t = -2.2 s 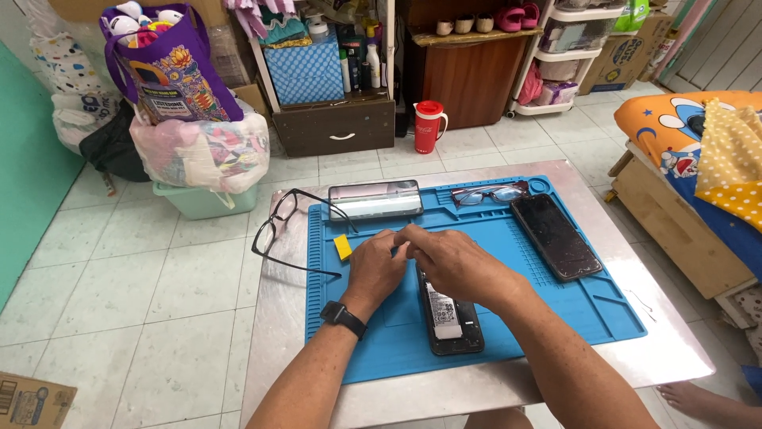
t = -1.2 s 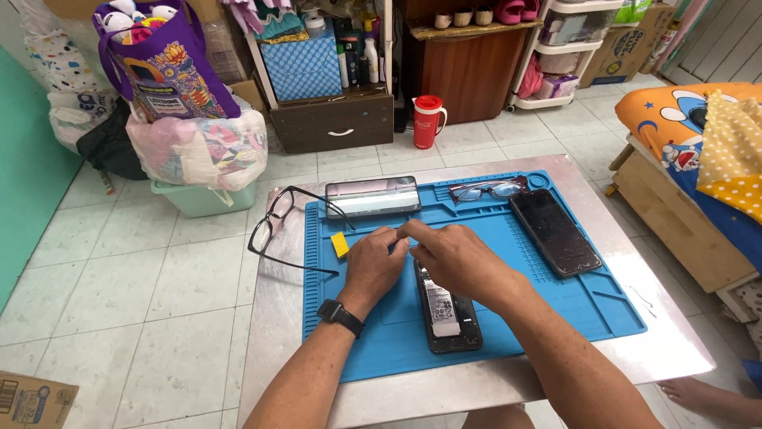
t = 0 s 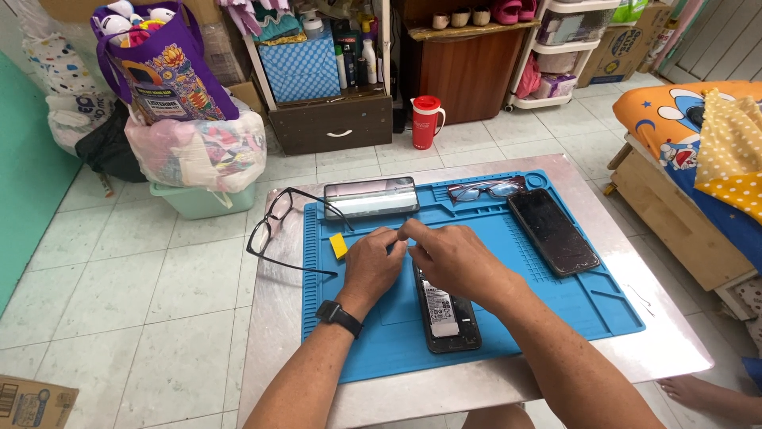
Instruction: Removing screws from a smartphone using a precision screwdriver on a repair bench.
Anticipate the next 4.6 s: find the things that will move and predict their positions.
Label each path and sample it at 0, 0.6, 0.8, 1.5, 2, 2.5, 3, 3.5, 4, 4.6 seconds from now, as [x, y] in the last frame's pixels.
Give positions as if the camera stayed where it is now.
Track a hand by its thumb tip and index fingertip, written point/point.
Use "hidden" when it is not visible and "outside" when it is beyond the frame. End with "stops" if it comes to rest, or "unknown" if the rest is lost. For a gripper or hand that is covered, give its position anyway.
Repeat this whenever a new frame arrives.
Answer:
gold precision screwdriver: hidden hidden hidden hidden hidden [448, 229] [443, 232] [439, 237] [437, 241] hidden
right hand: [416, 250]/[410, 245] [414, 257]/[400, 250] [414, 256]/[397, 245] [415, 255]/[407, 250] [416, 254]/[402, 227] [429, 228]/[428, 214] [428, 229]/[428, 219] [430, 232]/[423, 219] [437, 236]/[430, 211] [426, 228]/[420, 223]

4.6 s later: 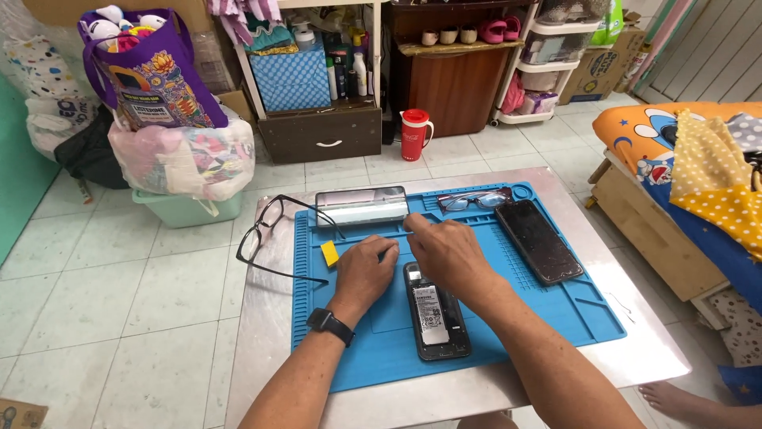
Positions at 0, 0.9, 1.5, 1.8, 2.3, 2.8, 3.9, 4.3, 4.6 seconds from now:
left hand: [394, 246]/[399, 244] [393, 247]/[398, 244] [394, 248]/[399, 246] [391, 248]/[390, 263] [390, 244]/[395, 254] [388, 245]/[391, 262] stops

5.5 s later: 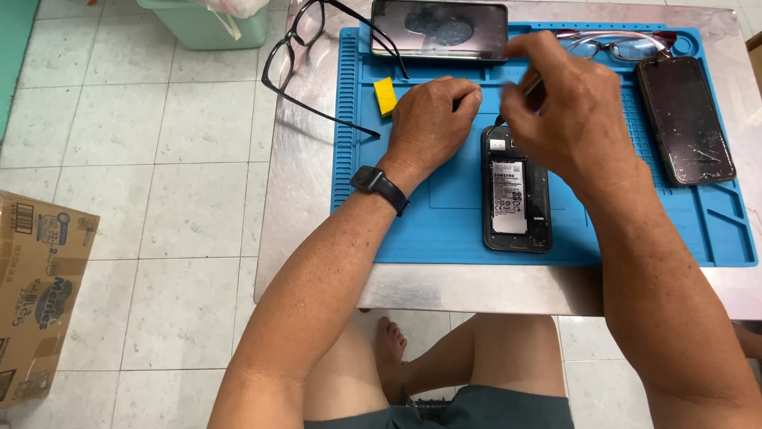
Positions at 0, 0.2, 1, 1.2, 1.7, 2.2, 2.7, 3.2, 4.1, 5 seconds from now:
left hand: [475, 91]/[469, 116] [473, 95]/[459, 119] [479, 88]/[485, 88] [481, 88]/[486, 90] [480, 90]/[486, 90] [482, 88]/[479, 102] [476, 91]/[473, 117] [473, 91]/[474, 116] [476, 91]/[477, 114] [479, 90]/[466, 112]
right hand: [506, 85]/[510, 53] [520, 87]/[508, 53] [502, 83]/[499, 68] [507, 75]/[504, 78] [512, 82]/[506, 83] [512, 87]/[508, 55] [512, 80]/[501, 59] [515, 92]/[493, 57] [525, 97]/[500, 63] [518, 89]/[517, 57]

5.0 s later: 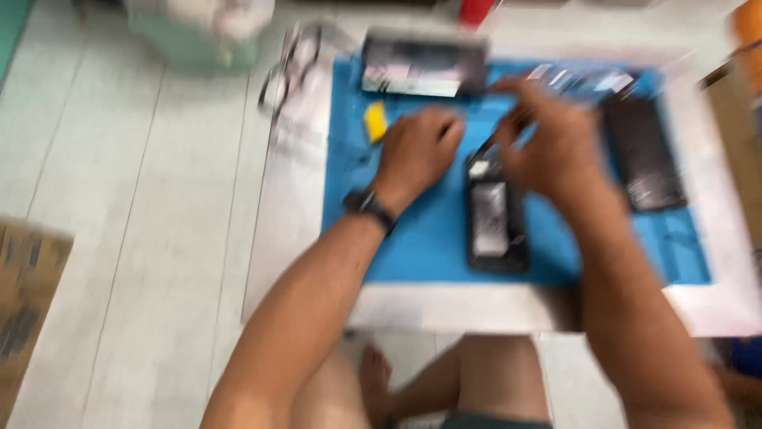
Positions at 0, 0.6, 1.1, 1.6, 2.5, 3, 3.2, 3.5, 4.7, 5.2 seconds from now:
left hand: [460, 123]/[449, 141] [463, 123]/[466, 120] [466, 122]/[461, 132] [461, 124]/[460, 144] [459, 123]/[457, 146] [462, 160]/[467, 161] [463, 163]/[475, 158] [462, 162]/[472, 161] [467, 152]/[482, 151] [467, 152]/[482, 152]
right hand: [496, 123]/[494, 95] [488, 110]/[486, 100] [486, 117]/[489, 91] [495, 107]/[504, 65] [500, 102]/[500, 91] [493, 117]/[487, 91] [491, 125]/[486, 90] [492, 126]/[484, 78] [484, 122]/[478, 77] [485, 129]/[479, 79]

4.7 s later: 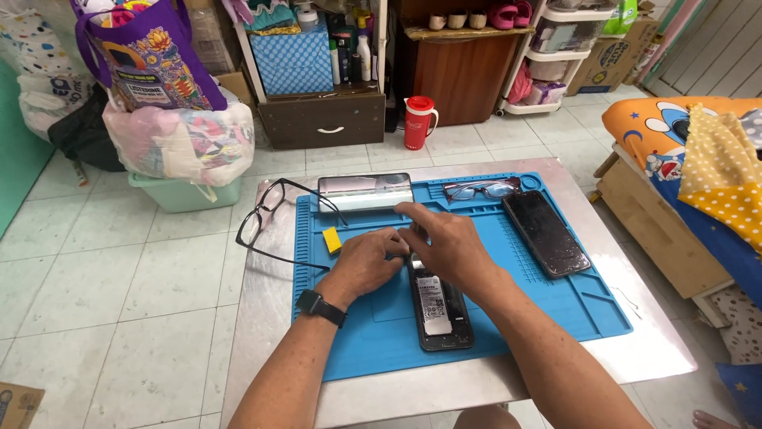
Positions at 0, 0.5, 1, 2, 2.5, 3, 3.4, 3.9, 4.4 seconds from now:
gold precision screwdriver: [417, 230] [416, 229] [414, 228] [416, 230] [417, 232] [422, 229] [423, 228] [433, 223] [435, 223]
right hand: [406, 233]/[393, 204] [409, 237]/[395, 204] [406, 237]/[393, 206] [405, 240]/[400, 206] [407, 242]/[399, 212] [414, 234]/[408, 210] [411, 229]/[410, 209] [425, 215]/[425, 200] [427, 212]/[428, 200]

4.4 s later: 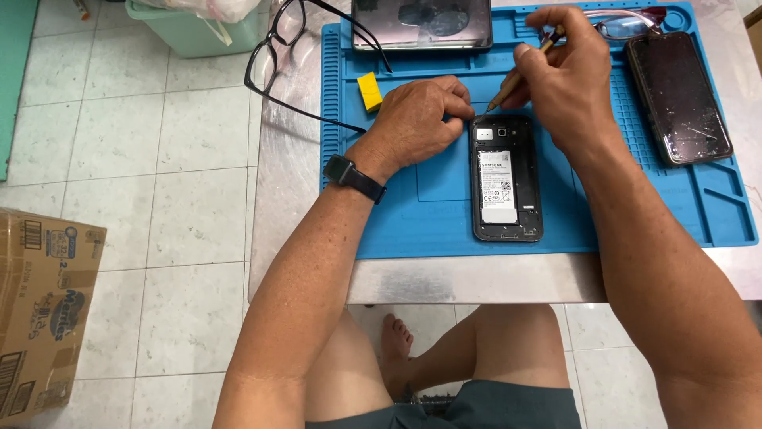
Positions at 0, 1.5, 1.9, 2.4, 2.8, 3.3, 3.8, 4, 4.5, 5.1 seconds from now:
black smartphone with exposed battery: [505, 178] [476, 167] [497, 152] [506, 161] [508, 161] [507, 161] [519, 159] [522, 158] [517, 154] [506, 153]
gold precision screwdriver: [527, 66] [598, 134] [649, 146] [667, 163] [652, 161] [649, 164] [666, 161] [664, 158] [640, 146] [634, 146]
left hand: [458, 117]/[473, 120] [490, 205]/[485, 106] [486, 179]/[500, 104] [500, 175]/[494, 154] [500, 174]/[495, 156] [498, 175]/[495, 153] [510, 175]/[502, 161] [511, 174]/[505, 157] [513, 170]/[501, 152] [503, 165]/[491, 146]
right hand: [519, 47]/[525, 24] [580, 122]/[557, 118] [645, 130]/[607, 127] [663, 145]/[624, 143] [643, 144]/[607, 143] [637, 148]/[604, 147] [654, 140]/[620, 144] [659, 140]/[623, 142] [614, 127]/[602, 127] [609, 126]/[591, 126]

